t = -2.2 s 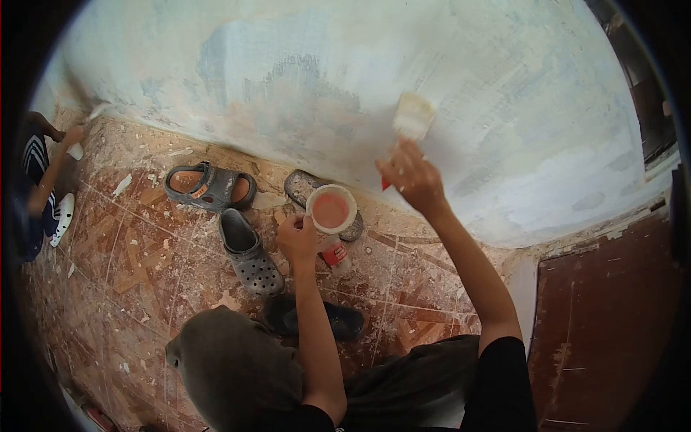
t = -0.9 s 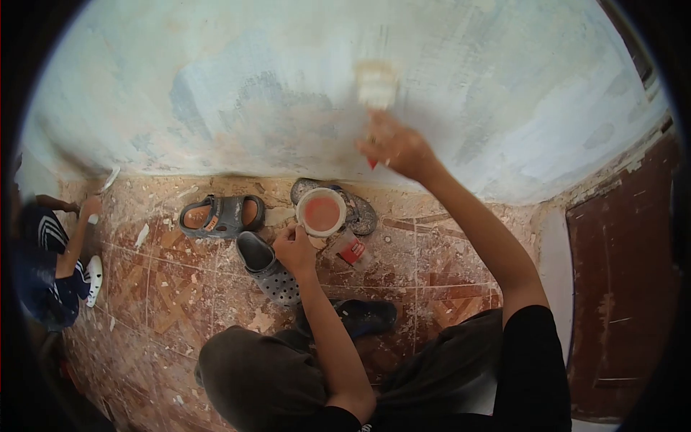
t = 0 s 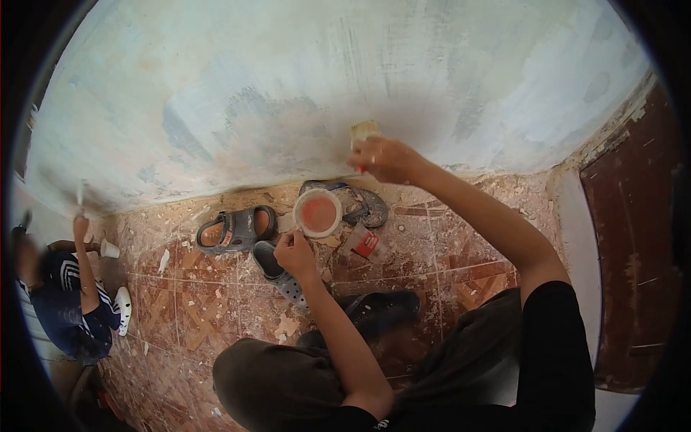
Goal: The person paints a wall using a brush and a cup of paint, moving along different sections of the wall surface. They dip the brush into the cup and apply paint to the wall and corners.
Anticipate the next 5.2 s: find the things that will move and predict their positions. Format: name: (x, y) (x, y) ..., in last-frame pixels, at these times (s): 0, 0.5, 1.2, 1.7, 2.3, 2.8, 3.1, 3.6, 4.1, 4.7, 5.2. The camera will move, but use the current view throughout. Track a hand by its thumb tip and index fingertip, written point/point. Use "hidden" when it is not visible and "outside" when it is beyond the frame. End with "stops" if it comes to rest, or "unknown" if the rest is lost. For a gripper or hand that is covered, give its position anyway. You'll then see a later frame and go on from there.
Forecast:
paintbrush with red-tipped handle: (365, 144) (398, 43) (406, 42) (389, 152) (377, 83) (322, 160) (319, 214) (330, 189) (331, 179) (335, 143) (290, 124)
white plastic paint cup: (317, 214) (324, 212) (326, 212) (323, 215) (316, 217) (314, 214) (316, 203) (334, 201) (315, 211) (308, 215) (312, 217)
left hand: (294, 229)/(299, 230) (302, 229)/(305, 229) (303, 227)/(308, 228) (300, 232)/(304, 231) (295, 233)/(298, 236) (294, 233)/(297, 235) (306, 220)/(309, 220) (313, 215)/(314, 215) (301, 225)/(302, 224) (295, 230)/(296, 230) (299, 233)/(301, 234)
right hand: (361, 168)/(359, 164) (394, 78)/(377, 77) (400, 56)/(384, 42) (387, 173)/(383, 176) (376, 117)/(366, 118) (324, 149)/(324, 145) (324, 218)/(315, 220) (328, 175)/(334, 171) (335, 149)/(340, 150) (351, 113)/(353, 118) (304, 156)/(286, 159)

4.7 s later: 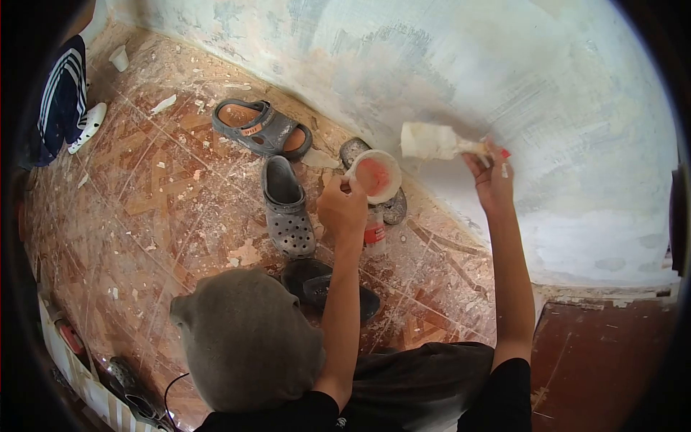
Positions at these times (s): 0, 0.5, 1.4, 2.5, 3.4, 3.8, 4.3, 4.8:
paintbrush with red-tipped handle: (451, 145) (461, 107) (416, 150) (554, 109) (477, 76) (401, 152) (420, 110) (503, 73)
white plastic paint cup: (375, 177) (371, 181) (352, 174) (377, 181) (350, 169) (339, 164) stops
left hand: (353, 181)/(350, 180) (349, 184)/(347, 186) (328, 179)/(326, 180) (352, 185)/(349, 185) (324, 175)/(323, 177) (310, 170)/(311, 171) unknown
right hand: (487, 140)/(481, 142) (441, 137)/(432, 127) (404, 168)/(396, 164) (523, 133)/(515, 119) (465, 99)/(453, 88) (391, 170)/(385, 166) (402, 133)/(391, 127) (509, 81)/(501, 65)

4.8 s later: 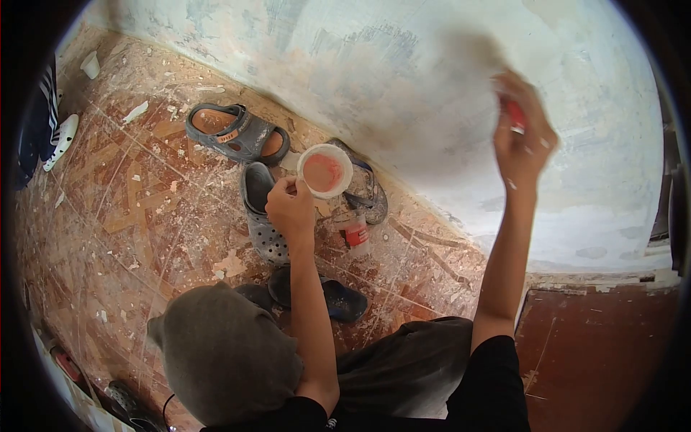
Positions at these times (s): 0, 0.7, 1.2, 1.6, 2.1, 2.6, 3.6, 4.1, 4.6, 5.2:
paintbrush with red-tipped handle: (499, 86) (420, 113) (424, 109) (490, 106) (410, 169) (556, 89) (402, 114) (395, 41) (360, 126) (370, 107)
white plastic paint cup: (324, 172) (322, 169) (322, 170) (339, 173) (346, 175) (332, 168) (294, 145) (280, 140) stops
left hand: (297, 180)/(295, 179) (295, 179)/(295, 180) (294, 179)/(294, 180) (311, 182)/(310, 182) (319, 184)/(317, 183) (304, 178)/(304, 179) (266, 159)/(268, 160) (252, 157)/(255, 156) (253, 157)/(257, 157) (256, 160)/(258, 162)
right hand: (503, 94)/(498, 79) (418, 117)/(413, 114) (397, 137)/(388, 132) (491, 103)/(493, 92) (404, 184)/(399, 178) (540, 111)/(527, 85) (383, 146)/(373, 139) (399, 38)/(390, 27) (360, 146)/(343, 145) (363, 137)/(353, 132)

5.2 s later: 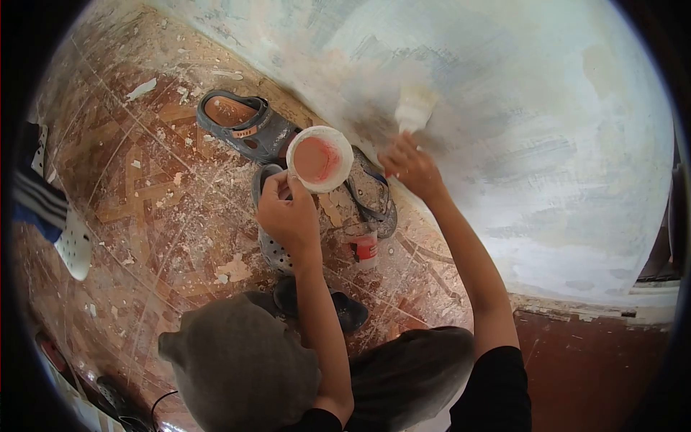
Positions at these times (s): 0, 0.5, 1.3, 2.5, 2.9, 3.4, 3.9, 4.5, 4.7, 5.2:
paintbrush with red-tipped handle: (407, 127) (471, 190) (456, 234) (521, 131) (436, 123) (447, 111) (469, 102) (466, 92) (392, 143) (403, 111)
white plastic paint cup: (320, 159) (367, 175) (444, 233) (348, 170) (323, 159) (328, 160) (332, 162) (321, 157) (316, 153) (300, 151)
left hand: (290, 173)/(290, 174) (340, 188)/(340, 187) (429, 230)/(427, 228) (320, 183)/(318, 182) (293, 173)/(295, 173) (295, 173)/(297, 173) (299, 173)/(301, 173) (289, 170)/(292, 170) (283, 169)/(286, 168) (269, 169)/(271, 167)
right hand: (395, 157)/(386, 151) (479, 210)/(486, 188) (460, 236)/(458, 234) (548, 160)/(539, 154) (425, 158)/(423, 151) (433, 144)/(432, 141) (442, 131)/(444, 127) (440, 119)/(446, 117) (383, 170)/(379, 161) (388, 135)/(388, 132)

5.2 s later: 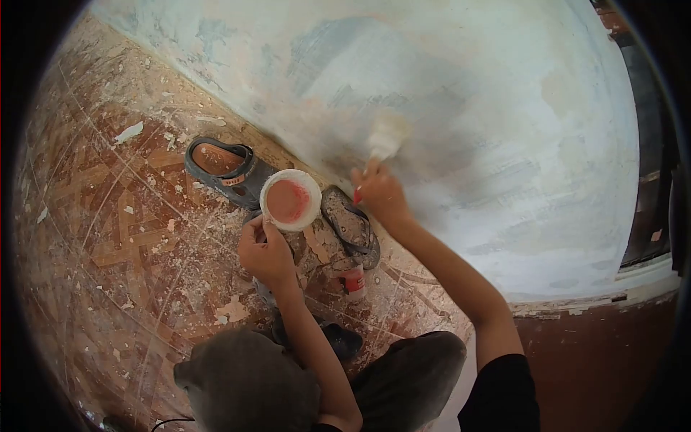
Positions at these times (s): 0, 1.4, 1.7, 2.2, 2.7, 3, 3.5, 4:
paintbrush with red-tipped handle: (378, 154) (439, 141) (443, 141) (481, 147) (391, 187) (402, 204) (450, 180) (390, 202)
white plastic paint cup: (290, 201) (296, 197) (294, 196) (292, 195) (300, 195) (310, 198) stops
left hand: (264, 220)/(265, 216) (269, 221)/(270, 214) (268, 221)/(271, 216) (267, 219)/(268, 213) (272, 220)/(274, 215) (283, 222)/(284, 216) (284, 220)/(286, 216) (281, 228)/(283, 220)
right hand: (367, 178)/(366, 176) (444, 152)/(447, 150) (433, 168)/(430, 150) (482, 159)/(485, 142) (387, 211)/(376, 196) (402, 210)/(402, 207) (428, 200)/(432, 190) (388, 218)/(387, 212)

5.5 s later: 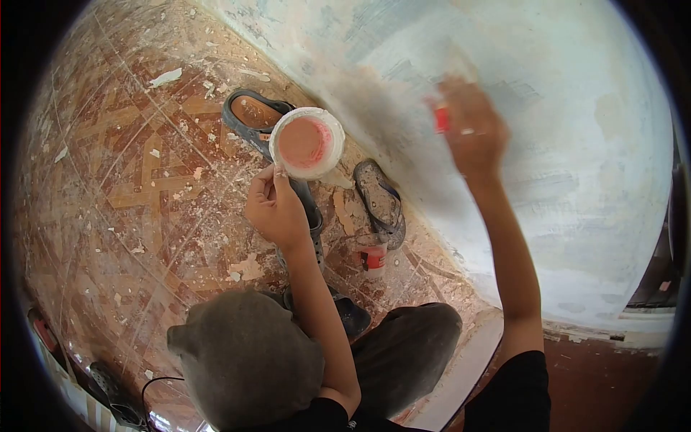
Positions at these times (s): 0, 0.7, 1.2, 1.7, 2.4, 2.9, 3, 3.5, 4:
paintbrush with red-tipped handle: (451, 86) (376, 75) (361, 144) (452, 214) (568, 296) (597, 415) outside hidden hidden
white plastic paint cup: (307, 143) (299, 145) (294, 145) (347, 165) (472, 253) (638, 317) hidden hidden hidden
left hand: (277, 168)/(281, 163) (272, 171)/(274, 165) (267, 173)/(269, 167) (317, 180)/(318, 177) (475, 241)/(462, 236) (659, 288)/(652, 279) unknown
right hand: (430, 97)/(446, 85) (372, 72)/(379, 72) (351, 163)/(347, 157) (487, 204)/(474, 206) (573, 294)/(568, 287) (593, 422)/(588, 416) unknown

